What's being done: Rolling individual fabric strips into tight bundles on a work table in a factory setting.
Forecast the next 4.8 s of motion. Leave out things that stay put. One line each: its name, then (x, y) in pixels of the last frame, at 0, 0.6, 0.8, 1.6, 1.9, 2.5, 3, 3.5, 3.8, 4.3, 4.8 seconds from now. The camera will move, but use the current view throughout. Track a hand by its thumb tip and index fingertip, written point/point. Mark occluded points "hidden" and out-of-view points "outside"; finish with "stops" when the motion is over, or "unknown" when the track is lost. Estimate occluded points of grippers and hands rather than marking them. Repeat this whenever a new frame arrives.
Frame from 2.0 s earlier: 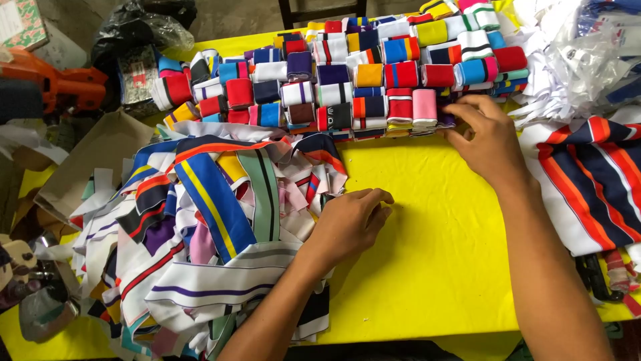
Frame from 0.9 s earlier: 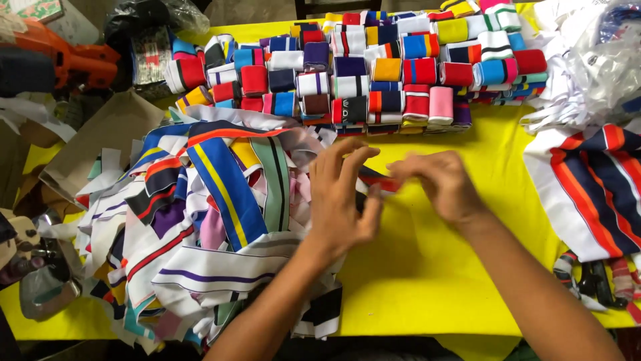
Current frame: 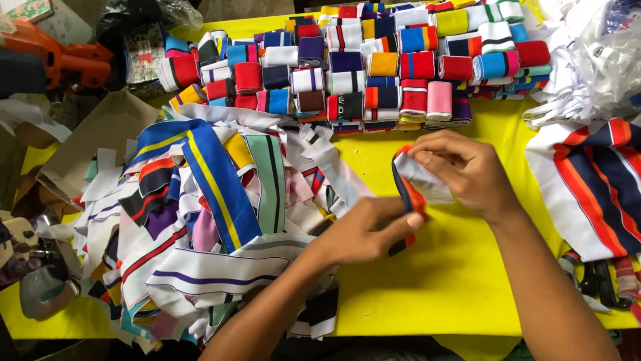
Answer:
navy, orange and white striped fabric strip: (409, 189) (380, 186) (378, 187) (406, 198) (406, 205) (389, 181) (388, 188) (390, 191) (387, 185) (387, 177) (390, 188)
left hand: (422, 226)/(411, 241) (382, 188)/(382, 179) (372, 174)/(368, 172) (398, 208)/(401, 158) (405, 202)/(398, 195) (383, 178)/(382, 175) (369, 171)/(387, 165) (386, 183)/(384, 161) (377, 173)/(379, 163) (382, 173)/(379, 166) (366, 172)/(381, 166)
right hand: (419, 158)/(413, 156) (392, 187)/(390, 140) (390, 197)/(385, 178) (412, 168)/(406, 160) (399, 185)/(389, 175) (398, 173)/(393, 166) (411, 169)/(396, 166) (399, 171)/(393, 166) (388, 188)/(383, 173) (396, 176)/(393, 167) (408, 175)/(398, 170)

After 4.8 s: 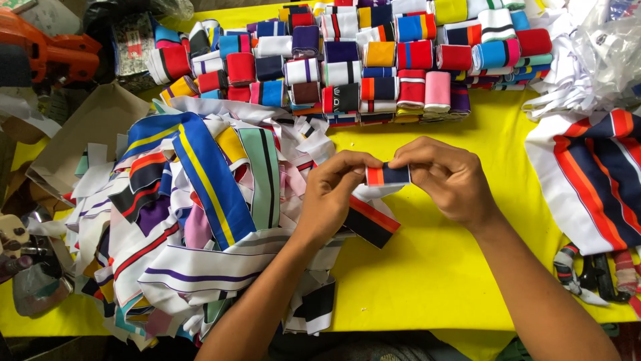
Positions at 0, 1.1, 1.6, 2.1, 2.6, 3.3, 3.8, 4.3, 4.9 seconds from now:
navy, orange and white striped fabric strip: (386, 183) (385, 172) (387, 172) (386, 173) (398, 161) (432, 162) (400, 165) (388, 171) (390, 177)
left hand: (361, 166)/(376, 160) (380, 175)/(381, 165) (372, 167)/(379, 158) (375, 172)/(379, 160) (386, 193)/(380, 186) (406, 208)/(434, 200) (394, 183)/(381, 137) (377, 171)/(376, 159) (380, 175)/(382, 157)
right hand: (404, 169)/(394, 164) (396, 172)/(394, 160) (404, 166)/(401, 152) (394, 171)/(385, 153) (424, 155)/(424, 142) (477, 120)/(482, 116) (413, 152)/(414, 141) (404, 169)/(397, 154) (414, 164)/(401, 154)

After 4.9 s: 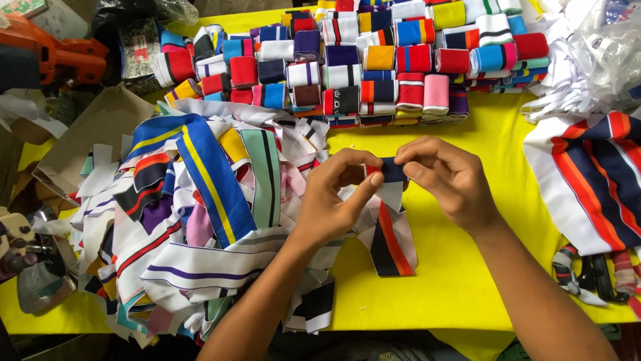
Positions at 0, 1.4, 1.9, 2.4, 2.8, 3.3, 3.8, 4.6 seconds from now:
left hand: (379, 176)/(381, 159) (378, 171)/(380, 160) (374, 174)/(374, 160) (354, 162)/(372, 159) (377, 169)/(373, 148) (376, 173)/(376, 162) (377, 171)/(377, 154) (370, 165)/(356, 132)
right hand: (412, 165)/(401, 156) (390, 168)/(383, 170) (393, 173)/(385, 164) (404, 165)/(390, 155) (393, 170)/(388, 159) (389, 172)/(382, 163) (399, 168)/(392, 152) (390, 172)/(384, 162)

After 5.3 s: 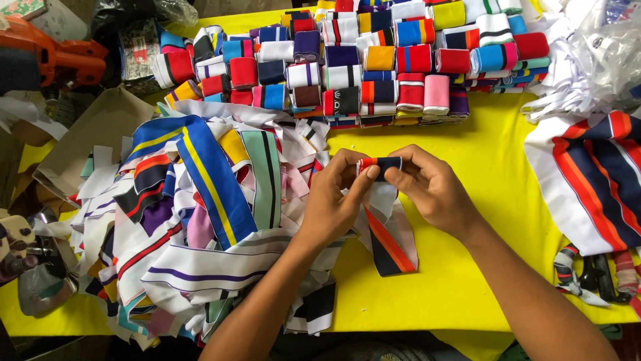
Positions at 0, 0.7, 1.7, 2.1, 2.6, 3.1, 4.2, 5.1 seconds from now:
navy, orange and white striped fabric strip: (381, 172) (384, 172) (383, 173) (380, 171) (423, 167) (414, 167) (386, 170) (378, 173)
left hand: (375, 171)/(375, 164) (383, 176)/(380, 161) (375, 170)/(373, 159) (375, 172)/(374, 157) (399, 213)/(401, 204) (384, 221)/(399, 204) (374, 172)/(378, 155) (357, 167)/(372, 156)
right hand: (391, 174)/(385, 174) (394, 167)/(388, 167) (407, 167)/(390, 141) (391, 169)/(384, 162) (454, 136)/(453, 130) (452, 136)/(451, 129) (398, 165)/(392, 155) (397, 168)/(386, 158)

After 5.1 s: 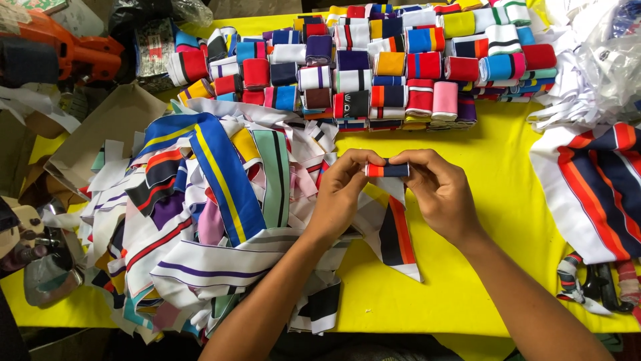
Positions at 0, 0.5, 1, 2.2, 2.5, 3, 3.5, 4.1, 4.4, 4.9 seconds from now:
left hand: (367, 169)/(382, 159) (383, 174)/(386, 160) (386, 174)/(384, 160) (376, 169)/(381, 159) (388, 176)/(387, 161) (382, 174)/(388, 160) (384, 174)/(388, 155) (378, 172)/(379, 159) (379, 172)/(381, 158) (404, 188)/(385, 144)
right hand: (406, 171)/(396, 161) (419, 169)/(398, 158) (401, 169)/(396, 158) (399, 179)/(394, 168) (402, 172)/(398, 165) (405, 175)/(401, 161) (407, 171)/(393, 159) (399, 174)/(391, 169) (405, 168)/(393, 166) (406, 167)/(395, 166)

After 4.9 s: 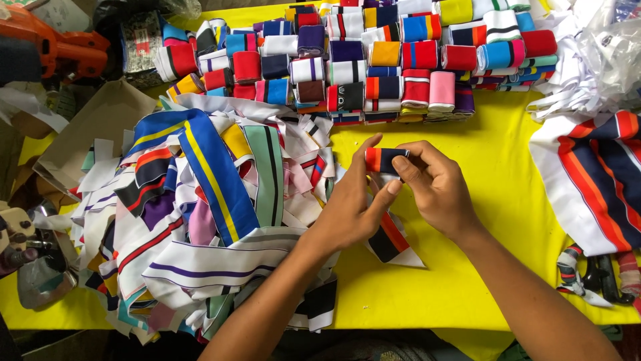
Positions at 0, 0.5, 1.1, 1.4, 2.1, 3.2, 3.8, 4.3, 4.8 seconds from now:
left hand: (399, 184)/(380, 138) (372, 164)/(372, 149) (381, 171)/(380, 149) (385, 176)/(384, 159) (380, 167)/(382, 159) (379, 168)/(385, 159) (381, 171)/(382, 153) (357, 156)/(377, 151) (377, 168)/(379, 152)
right hand: (402, 161)/(391, 161) (395, 169)/(389, 160) (412, 165)/(401, 153) (404, 169)/(406, 146) (400, 166)/(393, 157) (402, 163)/(399, 155) (400, 168)/(397, 157) (416, 170)/(405, 156) (397, 166)/(391, 154)

